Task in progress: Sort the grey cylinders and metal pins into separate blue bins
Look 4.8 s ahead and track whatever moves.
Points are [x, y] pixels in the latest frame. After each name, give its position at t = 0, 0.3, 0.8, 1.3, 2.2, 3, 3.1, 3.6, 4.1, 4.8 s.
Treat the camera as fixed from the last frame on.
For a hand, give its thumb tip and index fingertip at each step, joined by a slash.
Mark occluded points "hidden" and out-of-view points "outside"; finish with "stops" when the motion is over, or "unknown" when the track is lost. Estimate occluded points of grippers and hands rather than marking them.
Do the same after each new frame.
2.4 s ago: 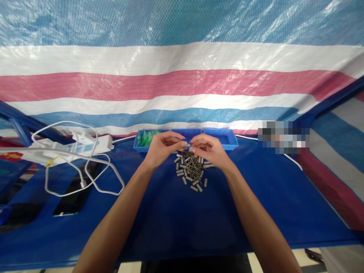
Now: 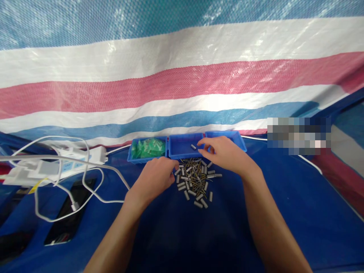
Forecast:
grey cylinder: hidden [189, 166] [190, 161] [197, 148] hidden hidden hidden hidden hidden hidden
left hand: [170, 173]/[177, 171] [187, 169]/[189, 166] [187, 167]/[186, 164] [179, 167]/[181, 168] [171, 172]/[178, 170] [191, 161]/[185, 157] [192, 161]/[185, 158] [192, 164]/[185, 159] [182, 169]/[192, 167] [175, 167]/[179, 170]
right hand: [200, 151]/[196, 148] [201, 163]/[197, 163] [192, 166]/[190, 165] [199, 149]/[197, 150] [205, 160]/[199, 149] [198, 168]/[189, 155] [197, 169]/[187, 156] [189, 162]/[189, 157] [204, 146]/[201, 146] [200, 152]/[196, 149]

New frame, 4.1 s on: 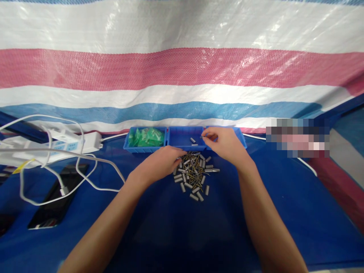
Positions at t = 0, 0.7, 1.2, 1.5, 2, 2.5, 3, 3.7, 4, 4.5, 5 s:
grey cylinder: hidden hidden hidden [187, 151] [190, 148] [191, 144] stops
left hand: [180, 160]/[191, 159] [173, 159]/[177, 162] [173, 158]/[180, 158] [186, 153]/[188, 149] [190, 145]/[190, 147] [193, 151]/[186, 143] [192, 150]/[189, 146] [174, 159]/[178, 162] [175, 159]/[179, 161] [194, 151]/[193, 147] [195, 149]/[193, 149]
right hand: [204, 139]/[201, 139] [200, 144]/[196, 141] [201, 145]/[197, 141] [200, 145]/[196, 141] [200, 148]/[195, 139] [200, 149]/[196, 140] [196, 144]/[195, 143] [201, 141]/[199, 138] [200, 145]/[197, 141] [201, 155]/[199, 153] [202, 150]/[202, 154]

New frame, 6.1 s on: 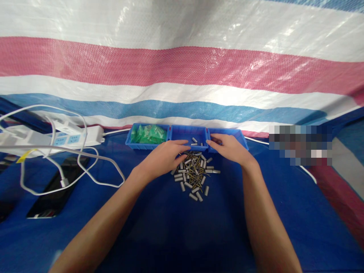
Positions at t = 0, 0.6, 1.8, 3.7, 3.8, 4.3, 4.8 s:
metal pin: hidden hidden hidden [208, 156] [210, 154] [223, 140] [223, 140]
left hand: [186, 155]/[192, 151] [176, 157]/[178, 160] [182, 159]/[184, 161] [186, 157]/[189, 159] [181, 159]/[186, 160] [179, 157]/[185, 159] [179, 157]/[184, 157]
right hand: [207, 142]/[206, 144] [206, 142]/[202, 136] [210, 162]/[207, 172] [211, 156]/[211, 155] [215, 154]/[216, 152] [220, 152]/[220, 149] [218, 153]/[217, 150]

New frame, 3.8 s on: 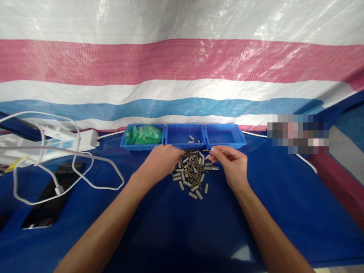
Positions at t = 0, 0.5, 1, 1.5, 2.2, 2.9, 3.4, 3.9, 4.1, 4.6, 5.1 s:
metal pin: [207, 150] [220, 135] stops
metal pin: hidden hidden hidden [197, 152] [198, 156] [209, 142] [216, 133] stops
left hand: [179, 157]/[184, 159] [177, 156]/[183, 157] [177, 155]/[181, 156] [192, 153]/[198, 156] [194, 157]/[195, 159] [174, 155]/[179, 156] [175, 158]/[179, 160] [176, 156]/[179, 159] [180, 152]/[182, 155] [198, 153]/[192, 146] [198, 156]/[196, 150]
right hand: [212, 150]/[213, 148] [217, 148]/[217, 144] [215, 149]/[214, 145] [210, 153]/[209, 150] [202, 160]/[201, 154] [216, 150]/[219, 141] [213, 150]/[213, 147] [212, 151]/[211, 148] [212, 151]/[210, 148] [208, 157]/[207, 147] [205, 159]/[204, 155]

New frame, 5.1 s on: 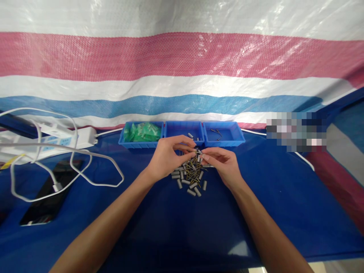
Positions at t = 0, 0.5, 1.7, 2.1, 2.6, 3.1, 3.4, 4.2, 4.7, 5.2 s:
metal pin: [198, 152] hidden [210, 130] hidden hidden hidden hidden hidden hidden hidden
metal pin: hidden hidden [195, 148] [197, 153] [200, 151] [199, 155] [208, 141] hidden hidden hidden
left hand: [197, 154]/[194, 148] [175, 156]/[178, 155] [192, 152]/[194, 152] [199, 152]/[195, 154] [198, 149]/[185, 163] [197, 146]/[189, 164] [181, 150]/[185, 151] [175, 154]/[178, 158] stops
right hand: [204, 156]/[203, 152] [214, 147]/[215, 138] [206, 152]/[204, 149] [201, 159]/[200, 154] [202, 159]/[202, 154] [200, 161]/[201, 156] [212, 149]/[214, 144] [208, 151]/[209, 141] stops

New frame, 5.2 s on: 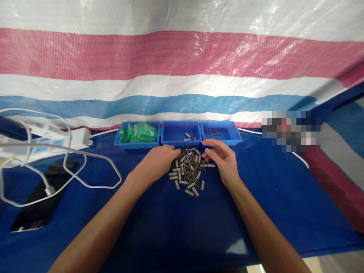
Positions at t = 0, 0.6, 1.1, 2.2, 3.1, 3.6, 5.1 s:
metal pin: hidden [194, 151] [194, 153] [206, 139] hidden hidden hidden
left hand: [171, 156]/[176, 160] [191, 153]/[191, 152] [193, 154]/[191, 154] [173, 156]/[177, 157] [177, 155]/[183, 155] [186, 150]/[192, 150] unknown
right hand: [206, 150]/[206, 143] [201, 155]/[199, 149] [199, 160]/[199, 153] [210, 149]/[211, 142] [208, 149]/[206, 144] [205, 152]/[204, 147] [210, 148]/[212, 138]

